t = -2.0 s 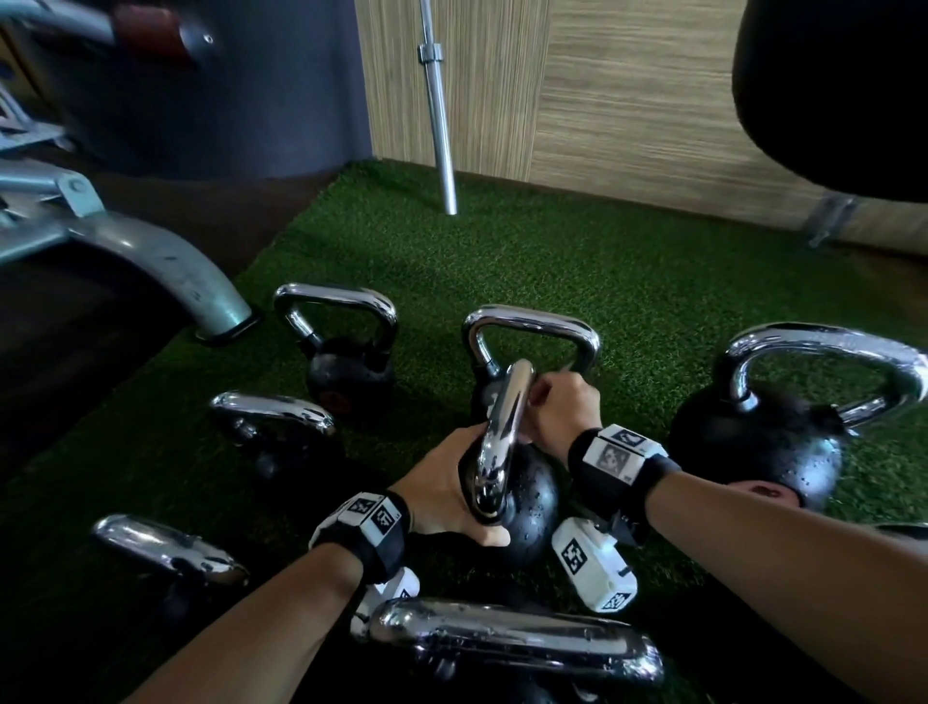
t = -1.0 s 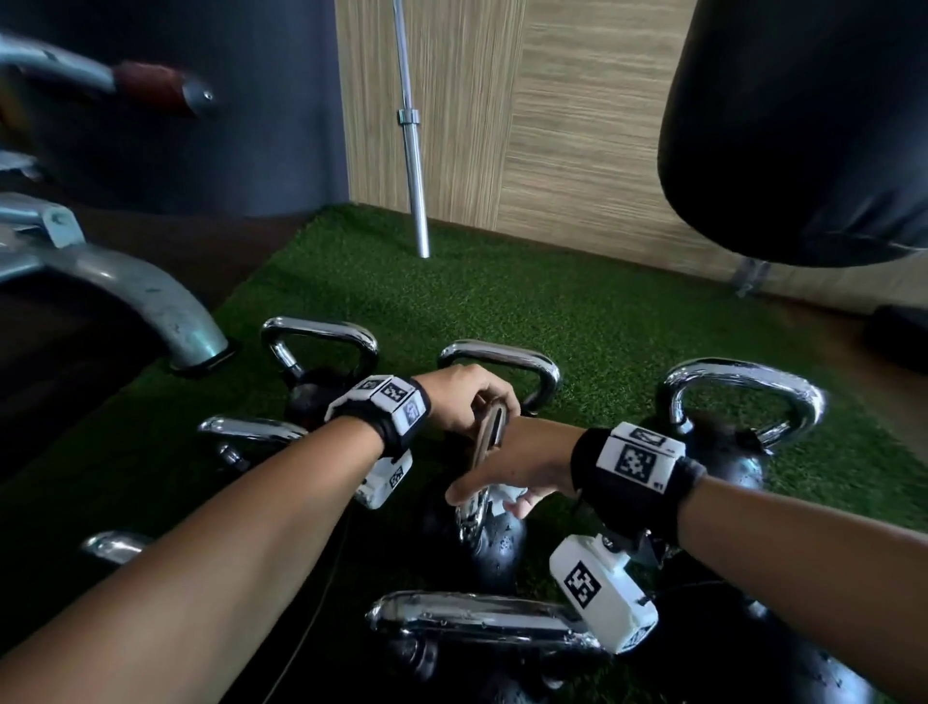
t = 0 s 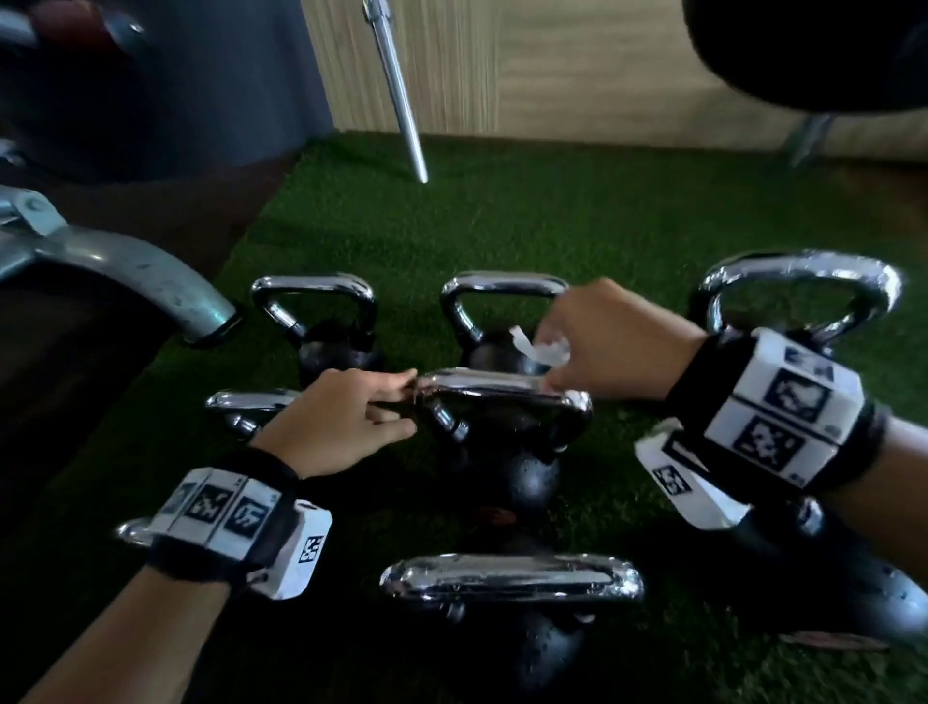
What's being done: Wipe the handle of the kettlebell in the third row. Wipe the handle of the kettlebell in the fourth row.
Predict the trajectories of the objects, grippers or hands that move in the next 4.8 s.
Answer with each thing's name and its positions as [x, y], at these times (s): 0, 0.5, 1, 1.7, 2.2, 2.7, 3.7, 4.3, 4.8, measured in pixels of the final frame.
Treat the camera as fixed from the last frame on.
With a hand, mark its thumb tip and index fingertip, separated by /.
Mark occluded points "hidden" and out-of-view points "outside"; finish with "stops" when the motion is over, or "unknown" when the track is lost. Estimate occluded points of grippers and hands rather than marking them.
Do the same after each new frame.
crumpled white wipe: [539, 348] [513, 438] [533, 523] [522, 576] [490, 557] [573, 573] [622, 651] [679, 668] [584, 639]
black kettlebell with chrome handle: [510, 627] [492, 628] [482, 631] [492, 623] [486, 634] [483, 637] [489, 640] outside outside
left hand: [413, 426]/[423, 369] [408, 664]/[462, 565] [481, 611]/[492, 561] [493, 683]/[474, 578] [497, 682]/[483, 598] [494, 682]/[485, 603] [497, 686]/[489, 615] [369, 531]/[393, 480] [568, 616]/[588, 603]
right hand: [540, 377]/[549, 364] [473, 413]/[522, 447] [512, 514]/[516, 518] [526, 594]/[521, 584] [501, 596]/[505, 592] [608, 635]/[560, 614] [601, 670]/[612, 645] outside/[669, 662] [582, 670]/[642, 638]

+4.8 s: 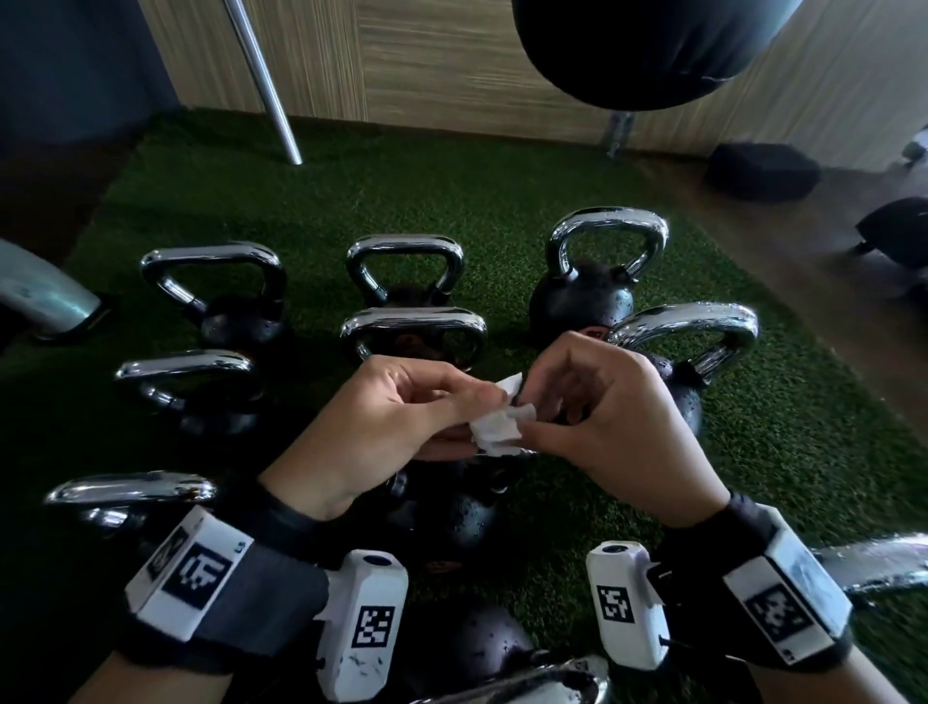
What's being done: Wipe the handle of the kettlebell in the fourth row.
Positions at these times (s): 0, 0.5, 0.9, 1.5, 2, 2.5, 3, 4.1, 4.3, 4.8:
crumpled white wipe: [502, 417] [416, 397] [402, 428] [342, 444] [362, 499] [405, 431] [420, 404] [422, 458] [418, 476] [417, 543]
black kettlebell with chrome handle: [442, 496] [446, 494] [453, 494] [442, 494] [445, 493] [435, 482] [443, 473] stops
left hand: [491, 397]/[501, 400] [417, 406]/[420, 358] [405, 429]/[406, 399] [334, 455]/[337, 425] [368, 488]/[374, 486] [400, 412]/[395, 413] [427, 421]/[419, 395] [425, 452]/[426, 452] [423, 479]/[423, 473] [434, 550]/[428, 533]
right hand: [503, 438]/[533, 406] [519, 499]/[517, 446] [473, 505]/[484, 469] [475, 500]/[494, 485] [475, 502]/[491, 482] [512, 546]/[491, 546] [444, 498]/[457, 437] [449, 499]/[465, 441] stops

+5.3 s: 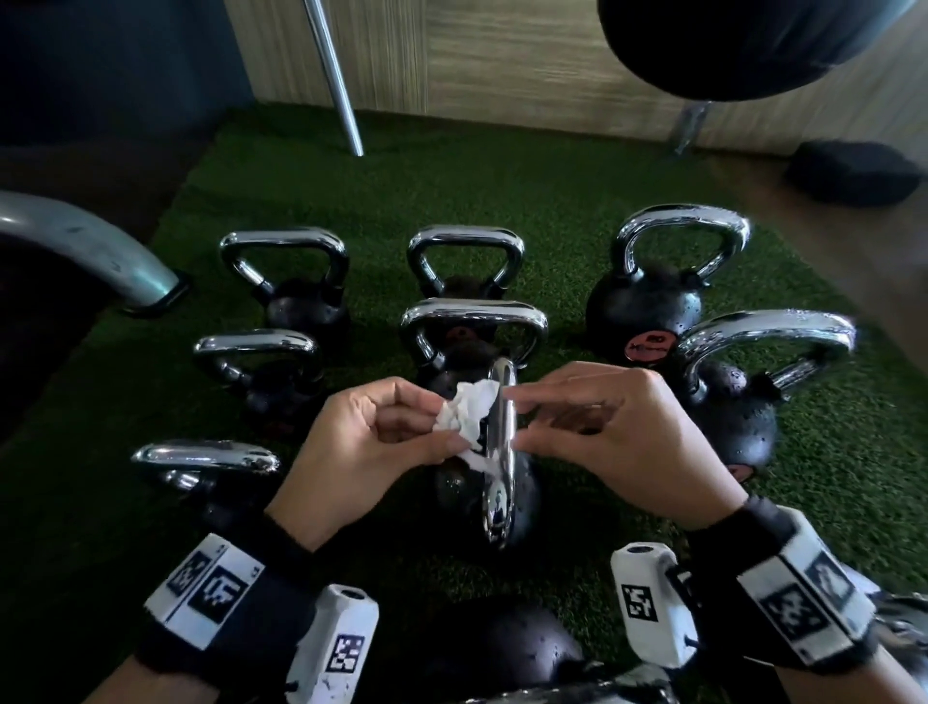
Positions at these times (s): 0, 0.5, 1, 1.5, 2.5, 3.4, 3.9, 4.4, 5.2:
crumpled white wipe: [470, 418] [509, 408] [523, 414] [513, 384] [508, 421] [503, 524] [448, 495] [509, 470] [523, 397]
black kettlebell with chrome handle: [490, 470] [490, 470] [491, 473] [487, 458] [491, 455] [483, 453] [485, 461] [484, 461] [491, 472]
left hand: [460, 454]/[444, 420] [477, 377]/[508, 377] [523, 556]/[480, 425] [506, 526]/[477, 412] [503, 532]/[496, 426] [499, 540]/[489, 420] [498, 544]/[491, 431] [499, 541]/[500, 463] [496, 548]/[478, 431]
right hand: [515, 444]/[509, 395] [516, 416]/[511, 379] [522, 408]/[523, 398] [513, 378]/[514, 359] [510, 419]/[499, 401] [499, 510]/[497, 493] [489, 485]/[480, 488] [492, 477]/[468, 448] [508, 402]/[543, 382]

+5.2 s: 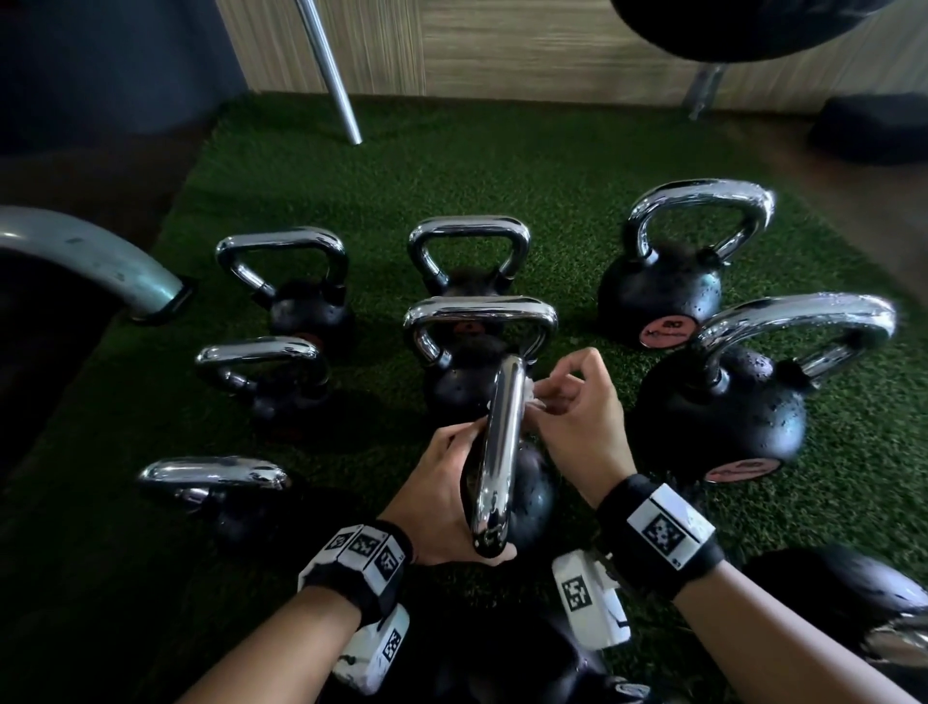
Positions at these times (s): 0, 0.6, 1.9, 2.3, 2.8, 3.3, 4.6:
crumpled white wipe: [534, 398] hidden [595, 477] [593, 458] [691, 581] outside outside
black kettlebell with chrome handle: [529, 669] [529, 669] [529, 669] [529, 669] [529, 669] [524, 685] outside
left hand: [511, 553]/[488, 432] [512, 555]/[489, 428] [443, 457]/[453, 400] [443, 466]/[447, 406] [373, 695]/[447, 649] outside outside/[440, 688]
right hand: [518, 404]/[554, 382] [512, 414]/[544, 371] [609, 474]/[577, 427] [601, 454]/[571, 407] [700, 565]/[649, 526] outside/[624, 687] outside

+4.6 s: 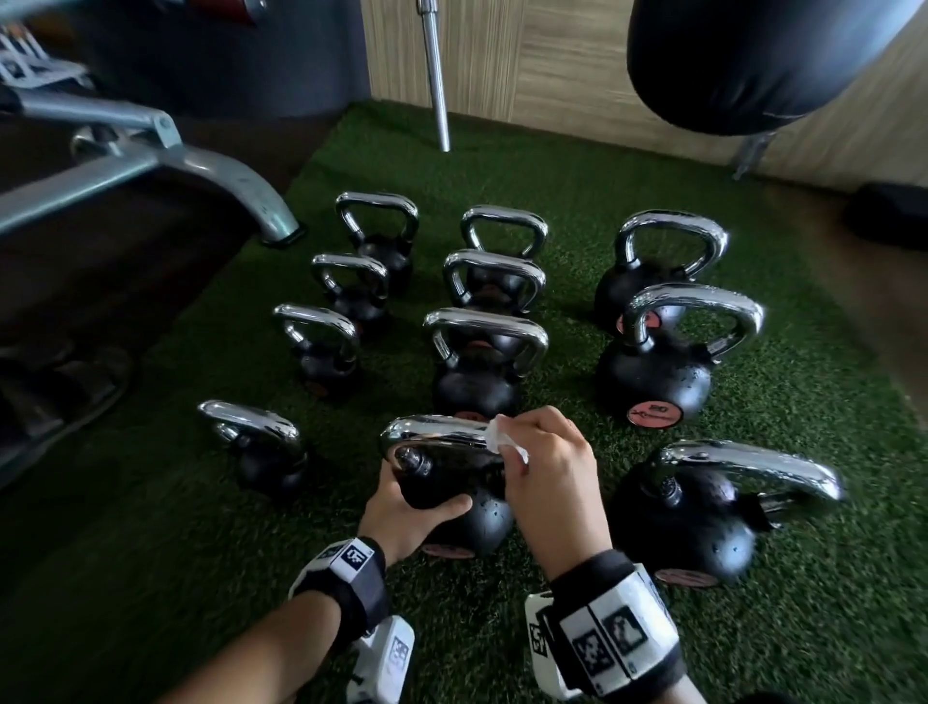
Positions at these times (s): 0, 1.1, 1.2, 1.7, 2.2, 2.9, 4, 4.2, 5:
crumpled white wipe: [505, 438] [566, 436] [558, 407] [473, 401] [484, 423] [402, 411] [429, 409] [432, 406] [443, 395]
left hand: [470, 506]/[415, 458] [349, 498]/[372, 471] [352, 427]/[364, 408] [460, 381]/[486, 409] [483, 426]/[492, 396] [388, 414]/[395, 393] [427, 420]/[425, 416] [442, 410]/[443, 401] [437, 405]/[449, 382]
right hand: [513, 453]/[493, 428] [565, 438]/[565, 427] [555, 412]/[560, 395] [474, 415]/[495, 373] [496, 536]/[509, 489] [485, 493]/[503, 485] [528, 542]/[489, 523] [500, 520]/[469, 510] [463, 503]/[485, 453]

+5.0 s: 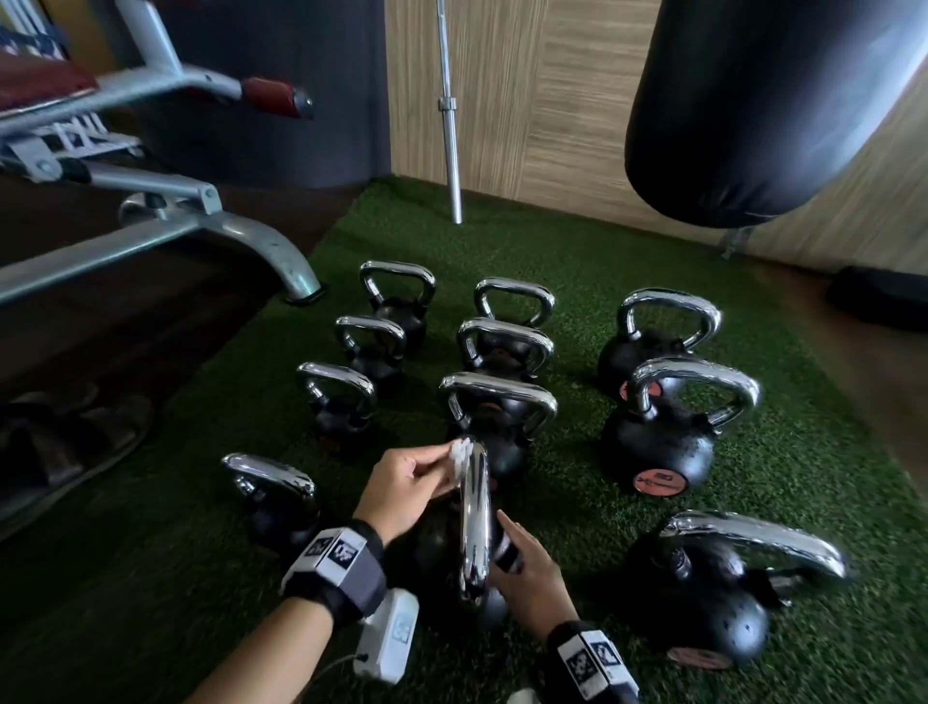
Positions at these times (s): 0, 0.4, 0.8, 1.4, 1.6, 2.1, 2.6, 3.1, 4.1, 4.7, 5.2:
crumpled white wipe: [460, 457] [464, 502] [453, 577] [448, 600] [444, 566] [479, 476] [531, 485] [532, 506] [498, 473] [488, 492] [469, 574]
left hand: [454, 467]/[466, 445] [459, 492]/[462, 484] [457, 563]/[464, 551] [453, 594]/[469, 575] [443, 569]/[451, 541] [471, 488]/[477, 457] [409, 533]/[442, 464] [503, 596]/[456, 507] [475, 629]/[462, 500] [476, 630]/[454, 499] [469, 631]/[446, 502]
right hand: [474, 568]/[496, 516] [474, 565]/[497, 513] [470, 566]/[496, 516] [470, 563]/[491, 513] [490, 528]/[514, 486] [492, 482]/[482, 466] [534, 491]/[537, 477] [532, 515]/[541, 487] [490, 476]/[498, 454] [496, 511]/[483, 483] [465, 593]/[476, 571]

